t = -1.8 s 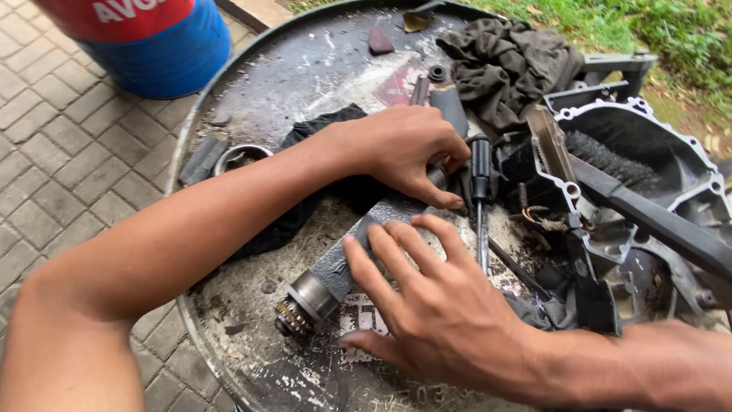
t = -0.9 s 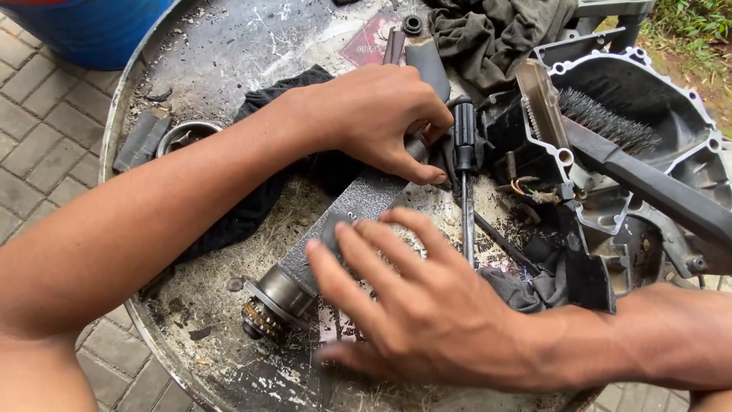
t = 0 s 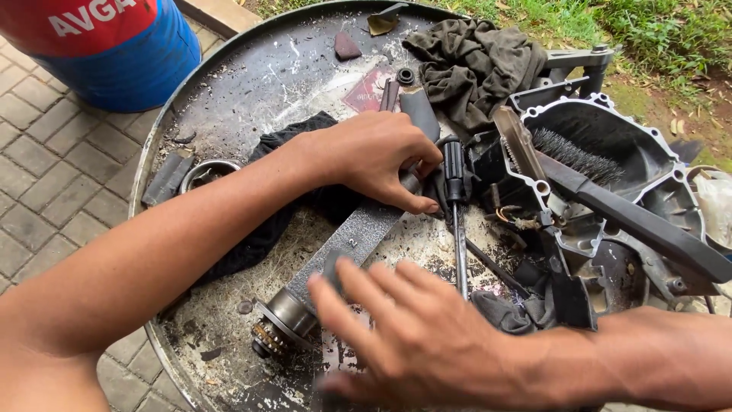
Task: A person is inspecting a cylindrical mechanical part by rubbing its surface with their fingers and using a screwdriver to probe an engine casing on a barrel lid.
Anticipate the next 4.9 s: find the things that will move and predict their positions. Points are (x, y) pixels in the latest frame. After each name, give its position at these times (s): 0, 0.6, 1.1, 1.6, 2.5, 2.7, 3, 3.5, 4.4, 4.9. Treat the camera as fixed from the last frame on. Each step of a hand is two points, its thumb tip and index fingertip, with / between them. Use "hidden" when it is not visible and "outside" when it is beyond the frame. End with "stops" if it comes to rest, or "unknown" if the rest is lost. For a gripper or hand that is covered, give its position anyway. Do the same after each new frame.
small dark gray sandpaper piece: (337, 263) (335, 264) (343, 249) (334, 236) (336, 255) (340, 247) (341, 248) (334, 237) (349, 246) (358, 229)
right hand: (317, 388)/(315, 281) (312, 396)/(322, 293) (313, 393)/(325, 279) (311, 367)/(321, 258) (313, 387)/(311, 277) (313, 392)/(314, 279) (313, 397)/(316, 270) (314, 365)/(319, 257) (309, 383)/(331, 265) (321, 368)/(337, 250)

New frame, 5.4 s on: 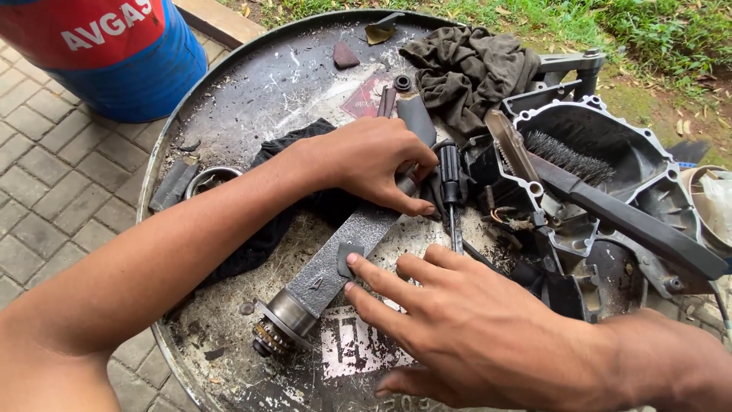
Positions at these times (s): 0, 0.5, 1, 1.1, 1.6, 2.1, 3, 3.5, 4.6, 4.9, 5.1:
small dark gray sandpaper piece: (349, 259) (341, 248) (342, 227) (343, 228) (347, 227) (375, 210) (372, 208) (366, 216) (365, 218) (364, 223) (375, 203)
left hand: (432, 212)/(402, 184) (428, 208)/(403, 183) (426, 197)/(395, 179) (425, 196)/(395, 178) (415, 185)/(392, 162) stops
right hand: (379, 391)/(352, 290) (399, 375)/(377, 285) (397, 354)/(363, 266) (402, 356)/(362, 272) (408, 313)/(367, 225) (412, 290)/(374, 205) (407, 276)/(377, 203) (404, 297)/(365, 223) (404, 308)/(360, 222) (405, 310)/(362, 228) (408, 287)/(373, 206)

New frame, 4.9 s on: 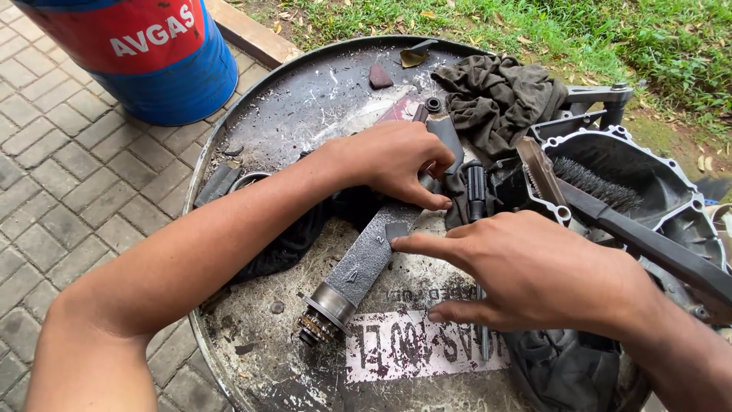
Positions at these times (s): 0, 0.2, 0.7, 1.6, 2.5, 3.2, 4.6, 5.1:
small dark gray sandpaper piece: (396, 235) (407, 217) (402, 220) (402, 222) (406, 218) (408, 216) stops
right hand: (432, 321)/(392, 239) (434, 299)/(404, 219) (432, 302)/(395, 226) (431, 304)/(397, 227) (434, 296)/(401, 221) (435, 292)/(404, 219) (438, 289)/(411, 217) (439, 288)/(412, 217)

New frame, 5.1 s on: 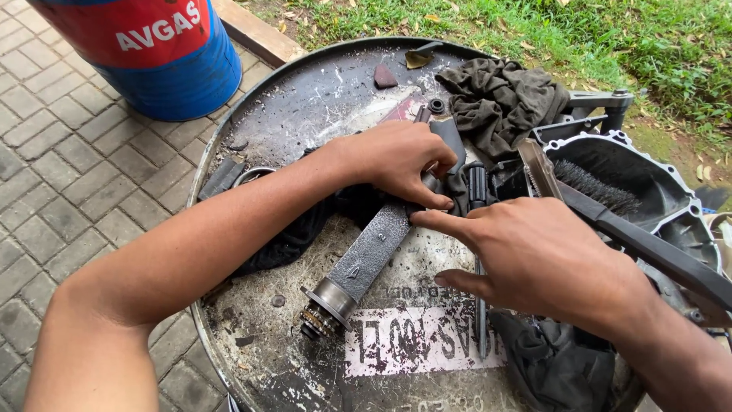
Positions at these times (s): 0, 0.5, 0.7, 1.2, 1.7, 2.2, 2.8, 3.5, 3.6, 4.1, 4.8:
right hand: (440, 286)/(414, 215) (438, 290)/(415, 220) (433, 295)/(413, 223) (431, 297)/(410, 219) (433, 298)/(410, 217) (438, 301)/(410, 215) (442, 294)/(416, 216) (442, 308)/(407, 220) (438, 302)/(404, 221) (442, 301)/(409, 216) (439, 293)/(408, 216)

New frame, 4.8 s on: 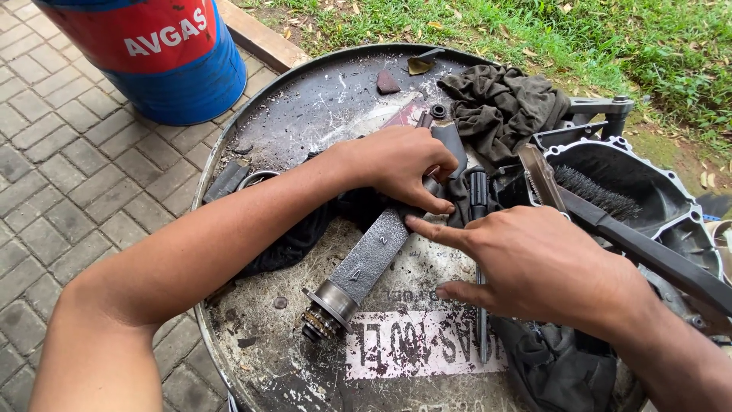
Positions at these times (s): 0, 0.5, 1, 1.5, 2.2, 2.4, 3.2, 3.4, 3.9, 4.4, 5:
small dark gray sandpaper piece: (409, 216) (409, 216) (407, 217) (407, 218) (406, 218) (413, 212) (405, 219) (392, 232) (407, 218) (393, 233) (395, 226)
right hand: (439, 296)/(409, 219) (439, 299)/(410, 220) (436, 302)/(407, 223) (436, 302)/(407, 222) (440, 305)/(407, 222) (442, 294)/(414, 219) (435, 298)/(400, 220) (437, 319)/(389, 237) (439, 300)/(402, 218) (438, 312)/(391, 236) (437, 306)/(391, 229)

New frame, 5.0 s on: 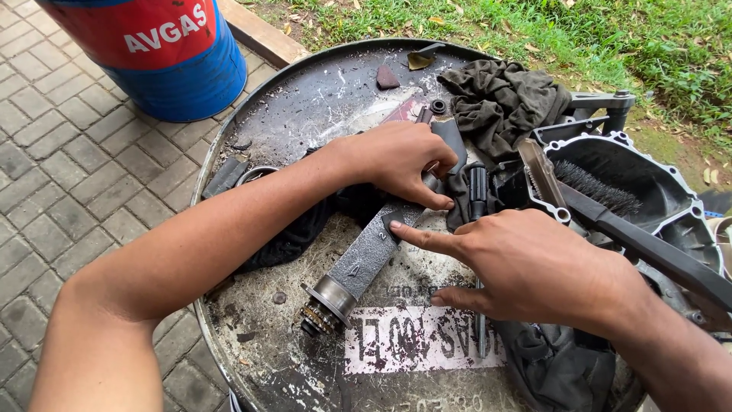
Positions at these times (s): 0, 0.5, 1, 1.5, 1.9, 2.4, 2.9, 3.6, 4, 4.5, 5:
small dark gray sandpaper piece: (393, 222) (395, 222) (396, 217) (393, 223) (394, 222) (391, 226) (390, 228) (396, 215) (391, 228) (404, 212) (404, 211)
right hand: (435, 302)/(390, 225) (438, 306)/(394, 225) (434, 296)/(396, 219) (434, 302)/(391, 227) (434, 304)/(391, 226) (433, 309)/(391, 229) (433, 312)/(387, 233) (436, 293)/(393, 215) (436, 317)/(388, 228) (441, 292)/(402, 213) (439, 283)/(401, 210)

